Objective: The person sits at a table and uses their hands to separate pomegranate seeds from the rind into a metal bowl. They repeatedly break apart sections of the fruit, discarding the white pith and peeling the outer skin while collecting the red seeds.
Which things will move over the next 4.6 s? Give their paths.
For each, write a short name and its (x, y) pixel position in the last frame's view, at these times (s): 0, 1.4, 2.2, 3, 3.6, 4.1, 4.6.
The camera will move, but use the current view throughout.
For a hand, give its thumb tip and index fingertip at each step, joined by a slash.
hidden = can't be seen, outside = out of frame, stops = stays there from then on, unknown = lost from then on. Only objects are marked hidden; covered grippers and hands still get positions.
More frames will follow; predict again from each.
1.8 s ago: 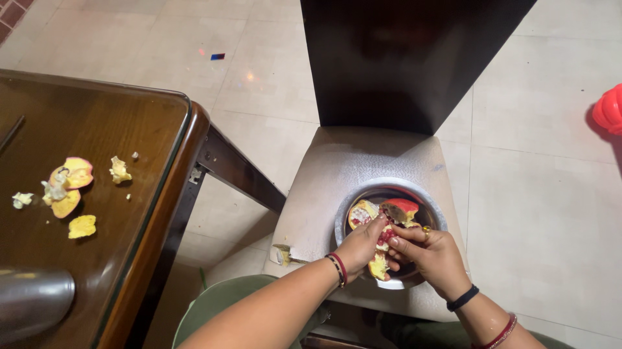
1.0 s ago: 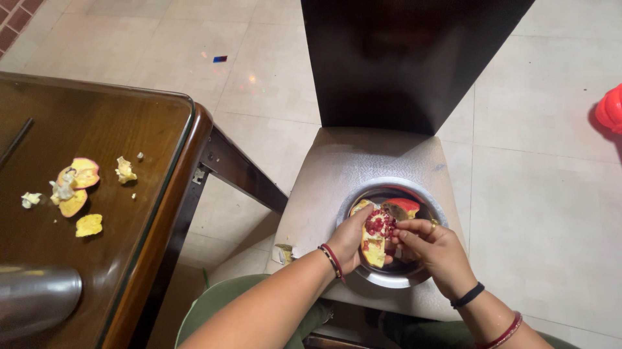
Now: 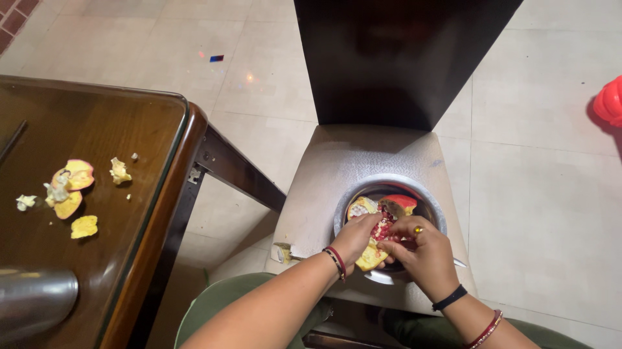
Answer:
pomegranate section with yellow pith: (377, 242) (380, 237) (384, 241) (381, 228) (377, 221) (382, 227) (385, 216)
left hand: (378, 214)/(389, 221) (378, 209)/(388, 213) (387, 214)/(390, 216) (386, 216)/(388, 206) (377, 209)/(372, 194) (390, 218)/(389, 205) (389, 221)/(385, 204)
right hand: (382, 245)/(392, 230) (390, 238)/(395, 213) (405, 223)/(394, 214) (418, 218)/(401, 212) (413, 226)/(406, 210) (407, 226)/(405, 203) (404, 228)/(402, 206)

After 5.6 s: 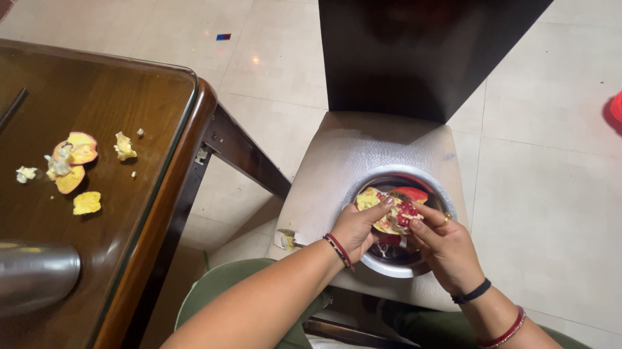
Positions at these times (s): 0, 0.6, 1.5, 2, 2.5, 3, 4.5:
pomegranate section with yellow pith: (391, 212) (392, 214) (395, 218) (393, 233) (402, 228) (399, 216) (401, 218)
left hand: (388, 200)/(393, 199) (390, 198)/(400, 199) (397, 213)/(398, 210) (399, 216)/(402, 221) (401, 217)/(398, 200) (406, 228)/(408, 194) (401, 227)/(397, 195)
right hand: (416, 220)/(409, 205) (423, 217)/(408, 208) (406, 231)/(414, 208) (405, 237)/(403, 224) (415, 231)/(419, 216) (411, 233)/(417, 218) (424, 228)/(423, 224)

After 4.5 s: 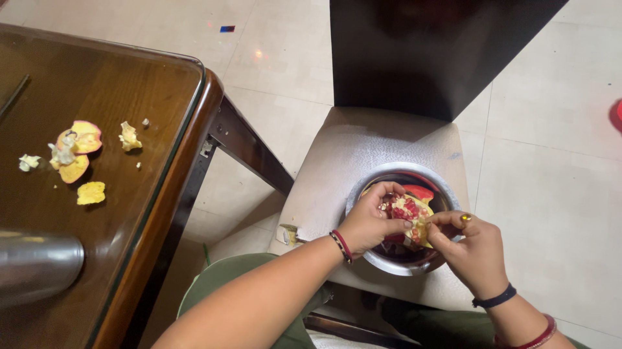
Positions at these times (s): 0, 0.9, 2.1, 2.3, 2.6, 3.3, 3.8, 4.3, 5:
pomegranate section with yellow pith: (408, 216) (410, 214) (409, 216) (409, 214) (410, 209) (405, 215) (406, 213) (407, 236) (379, 207)
left hand: (408, 225)/(404, 192) (413, 225)/(403, 201) (410, 226)/(402, 201) (408, 221)/(400, 199) (405, 214)/(395, 195) (403, 219)/(394, 200) (401, 214)/(392, 196) (379, 236)/(378, 211) (342, 219)/(334, 212)
right hand: (432, 226)/(430, 222) (429, 227)/(428, 217) (435, 220)/(423, 220) (439, 221)/(429, 217) (433, 220)/(429, 216) (439, 213)/(427, 222) (433, 217)/(428, 228) (453, 242)/(445, 234) (461, 229)/(457, 220)

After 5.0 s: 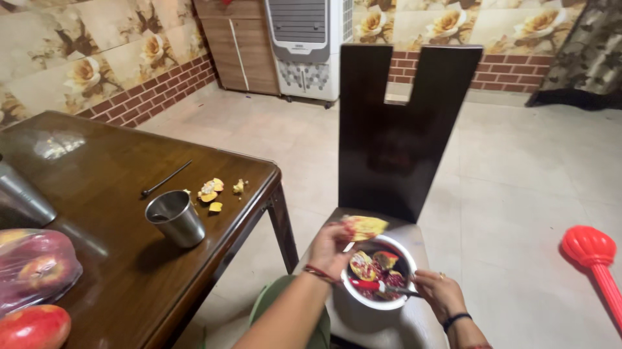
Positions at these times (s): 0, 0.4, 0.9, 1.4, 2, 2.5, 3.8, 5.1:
pomegranate section with yellow pith: (363, 228) (381, 217) (368, 237) (380, 227) (421, 238) (379, 238) (386, 263) (380, 254)
left hand: (345, 233)/(341, 229) (374, 223)/(360, 216) (369, 221)/(357, 214) (371, 228)/(360, 219) (369, 215)/(360, 206) (383, 245)/(379, 224) (391, 267)/(394, 251) (381, 256)/(379, 244)

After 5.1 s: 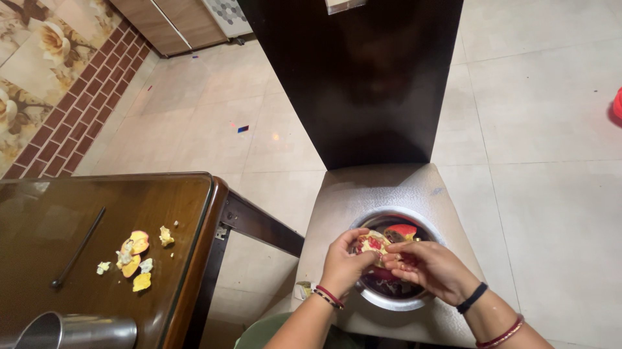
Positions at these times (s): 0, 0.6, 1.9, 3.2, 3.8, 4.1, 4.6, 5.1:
left hand: (376, 253)/(371, 231) (365, 248)/(359, 224) (356, 221)/(349, 203) (351, 237)/(358, 229) (350, 238)/(358, 229) (352, 241)/(361, 233) (357, 242)/(360, 234) (357, 242)/(360, 234)
right hand: (403, 244)/(389, 250) (401, 256)/(395, 244) (209, 217)/(207, 206) (394, 261)/(398, 252) (392, 260)/(387, 245) (394, 265)/(393, 252) (389, 266)/(386, 253) (390, 263)/(398, 250)

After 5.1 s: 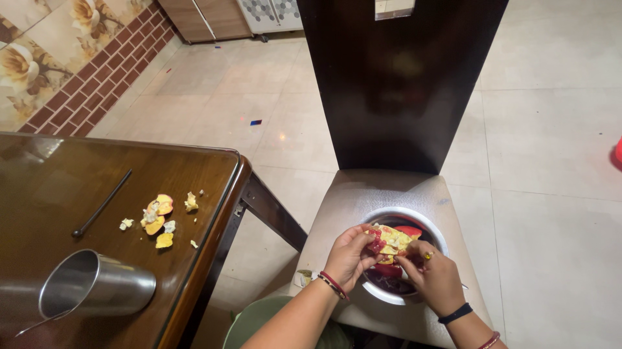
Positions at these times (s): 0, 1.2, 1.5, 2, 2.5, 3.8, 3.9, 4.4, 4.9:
pomegranate section with yellow pith: (389, 241) (382, 234) (380, 231) (390, 229) (384, 230) (413, 263) (412, 263) (417, 257) (415, 258)
left hand: (371, 234)/(373, 228) (361, 229)/(362, 221) (362, 229)/(362, 221) (375, 223)/(373, 215) (368, 220)/(367, 213) (402, 251)/(398, 248) (402, 252)/(397, 249) (392, 240)/(401, 233) (404, 245)/(404, 234)
right hand: (399, 258)/(408, 247) (417, 250)/(416, 245) (423, 248)/(422, 244) (161, 212)/(155, 202) (388, 229)/(396, 204) (416, 260)/(411, 250) (416, 261)/(410, 250) (424, 256)/(417, 245) (420, 256)/(411, 243)

